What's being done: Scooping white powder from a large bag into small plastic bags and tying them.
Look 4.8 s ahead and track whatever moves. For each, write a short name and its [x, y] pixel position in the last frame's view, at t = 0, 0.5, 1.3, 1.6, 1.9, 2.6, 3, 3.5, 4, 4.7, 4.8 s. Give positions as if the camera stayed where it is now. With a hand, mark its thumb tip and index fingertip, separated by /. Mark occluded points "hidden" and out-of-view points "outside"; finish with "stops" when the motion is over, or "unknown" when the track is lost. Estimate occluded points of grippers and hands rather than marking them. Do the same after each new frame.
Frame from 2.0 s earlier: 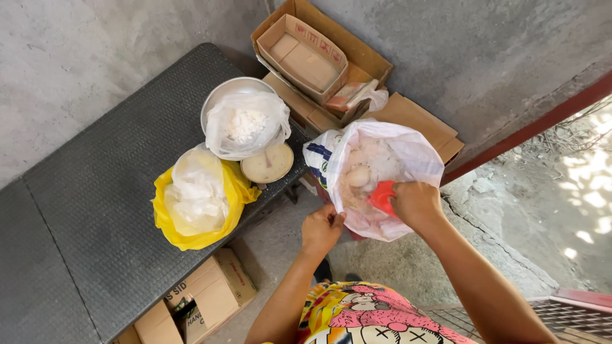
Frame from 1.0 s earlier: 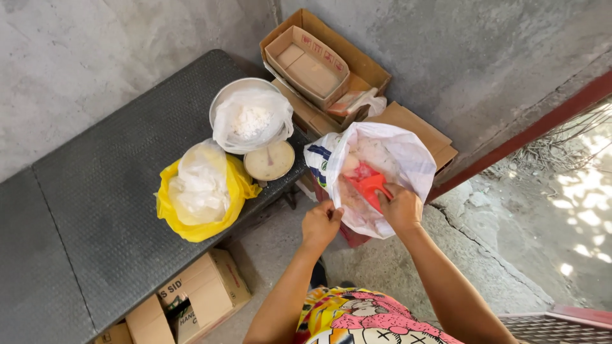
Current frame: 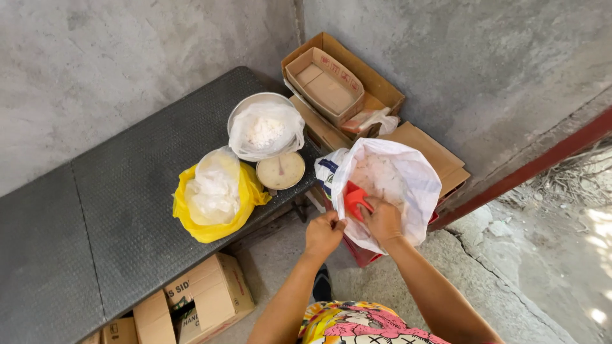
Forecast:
red plastic scoop: [356, 200] [395, 222] [259, 151] [238, 130] [236, 127] [248, 135] [355, 192] [374, 226] [330, 178] stops
small clear plastic bag of powder: [267, 131] [267, 131] [257, 134] [259, 137] [252, 134] [250, 141] [264, 146] [264, 146] [262, 133] [224, 112] [214, 106]
left hand: [345, 221]/[338, 224] [342, 224]/[337, 227] [237, 145]/[223, 129] [232, 131]/[227, 117] [229, 128]/[225, 113] [222, 146]/[213, 131] [298, 202]/[296, 188] [311, 215]/[305, 201] [238, 126]/[229, 104] [203, 98]/[196, 86] [202, 79]/[192, 63]
right hand: [360, 206]/[365, 199] [410, 227]/[419, 218] [286, 148]/[294, 139] [263, 136]/[268, 131] [267, 136]/[268, 134] [279, 139]/[282, 132] [379, 184]/[387, 178] [393, 215]/[396, 200] [296, 148]/[302, 126] [265, 82]/[264, 78] [235, 72]/[234, 63]

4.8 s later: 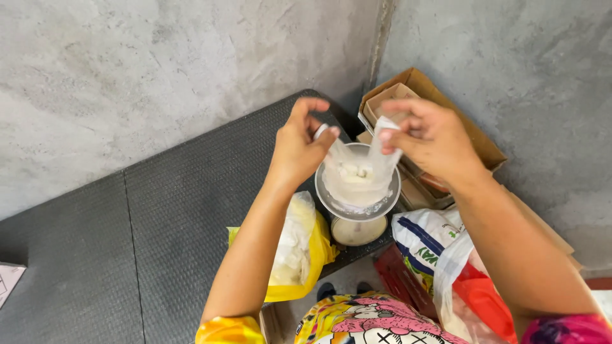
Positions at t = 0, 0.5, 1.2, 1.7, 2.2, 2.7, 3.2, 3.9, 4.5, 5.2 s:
small clear plastic bag of powder: [358, 176] [372, 156] [396, 155] [365, 177] [359, 162] [370, 168] [366, 172] [372, 182] [336, 181] outside
left hand: [336, 131]/[325, 108] [400, 175]/[348, 119] [393, 133]/[403, 125] [362, 158]/[372, 139] [356, 152]/[359, 144] [368, 161]/[365, 157] [363, 152]/[362, 155] [363, 176]/[359, 173] [322, 174]/[316, 171] outside
right hand: [385, 132]/[382, 117] [357, 109]/[347, 69] [385, 228]/[379, 216] [420, 110]/[416, 109] [360, 166]/[363, 157] [374, 164]/[378, 160] [377, 157]/[378, 158] [379, 175]/[383, 160] [348, 161]/[343, 151] [150, 335]/[150, 324]

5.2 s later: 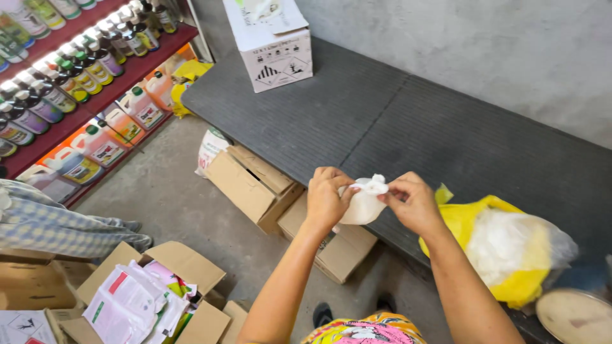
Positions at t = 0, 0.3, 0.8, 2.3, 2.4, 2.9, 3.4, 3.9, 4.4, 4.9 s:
small clear plastic bag of powder: [363, 202] [327, 170] [319, 145] [313, 95] [314, 94] [299, 95] stops
left hand: [358, 188]/[355, 183] [318, 161]/[317, 156] [308, 139]/[310, 138] [305, 105]/[309, 100] [305, 104]/[309, 98] [310, 113]/[301, 103] [324, 133]/[315, 119] [356, 185]/[352, 163] [442, 251]/[451, 237] [482, 225]/[481, 209]
right hand: [380, 194]/[386, 189] [339, 172]/[342, 166] [328, 152]/[330, 151] [321, 103]/[325, 101] [321, 105]/[323, 102] [318, 130]/[325, 111] [326, 142]/[333, 121] [355, 193]/[368, 171] [437, 257]/[454, 239] [489, 284]/[505, 268]

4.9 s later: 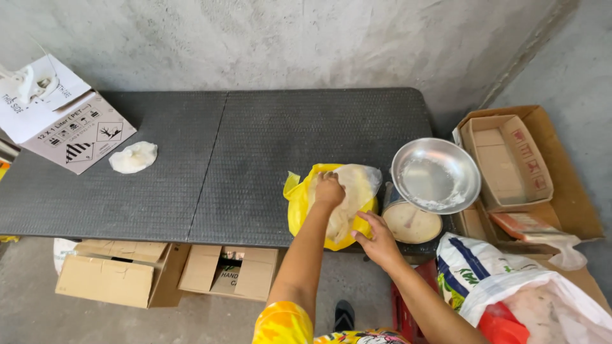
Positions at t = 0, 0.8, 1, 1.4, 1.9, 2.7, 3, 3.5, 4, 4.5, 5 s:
small clear plastic bag: [346, 186] [248, 231] [207, 274] [209, 275] [213, 297] [222, 315] [249, 271] [357, 210] [432, 172] [433, 184] [430, 196]
left hand: [343, 186]/[336, 174] [222, 266]/[244, 279] [171, 302]/[183, 314] [154, 334]/[156, 334] [175, 318]/[177, 313] [192, 319]/[196, 312] [223, 279]/[224, 272] [339, 196]/[349, 185] [407, 160]/[426, 145] [402, 169]/[426, 159] [412, 206]/[423, 183]
right hand: [354, 232]/[360, 213] [250, 250]/[243, 253] [211, 293]/[208, 289] [215, 280]/[211, 281] [227, 294]/[224, 280] [216, 327]/[212, 311] [258, 253]/[251, 258] [356, 231]/[363, 202] [464, 201]/[447, 180] [456, 207]/[461, 182] [444, 220]/[448, 202]

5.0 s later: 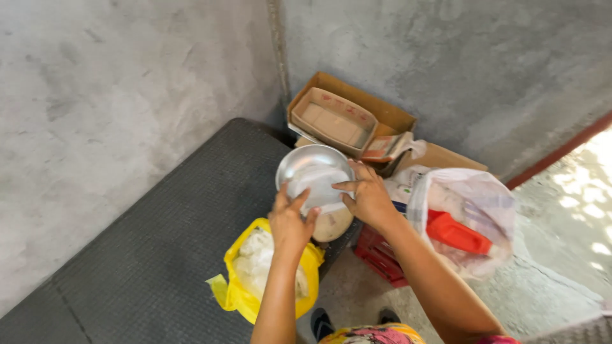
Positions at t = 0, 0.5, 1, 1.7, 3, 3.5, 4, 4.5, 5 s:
red plastic scoop: [457, 234] [452, 222] [475, 219] [450, 231] [429, 197] [464, 211] [449, 206] [451, 222] [435, 199]
left hand: [318, 211]/[308, 189] [427, 207]/[421, 191] [418, 217]/[409, 221] [420, 219]/[411, 223] [418, 220]/[409, 227] [421, 222]/[408, 231] stops
right hand: [344, 198]/[334, 185] [456, 228]/[458, 210] [483, 217]/[481, 216] [449, 234]/[456, 228] [429, 205]/[437, 202] [468, 218]/[473, 214] [448, 213]/[457, 209] [454, 225]/[456, 217] [433, 206]/[441, 204]

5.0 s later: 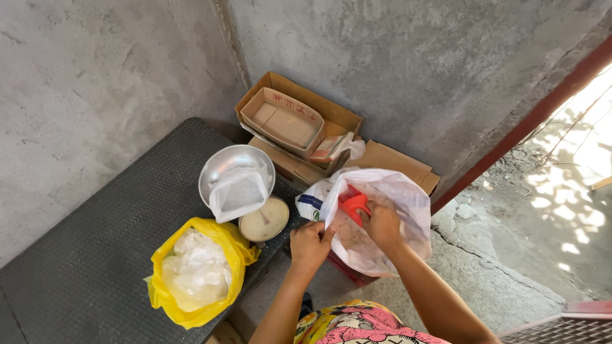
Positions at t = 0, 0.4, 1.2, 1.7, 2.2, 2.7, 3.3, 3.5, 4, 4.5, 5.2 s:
red plastic scoop: [355, 205] [380, 229] [256, 205] [230, 177] [293, 206] [379, 244] [371, 212] [360, 212] [352, 211] [372, 227] [364, 224]
left hand: [334, 228]/[323, 236] [328, 227]/[321, 235] [209, 199]/[214, 183] [211, 199]/[215, 175] [214, 195]/[210, 174] [328, 231]/[314, 211] [331, 230]/[319, 211] stops
right hand: [358, 212]/[368, 211] [391, 237]/[399, 232] [264, 207]/[279, 194] [241, 179]/[246, 179] [306, 213]/[314, 217] [386, 244]/[398, 243] [375, 221]/[386, 221] [365, 220]/[376, 219] [356, 216]/[366, 217] [377, 233]/[385, 227] [372, 229]/[381, 219]

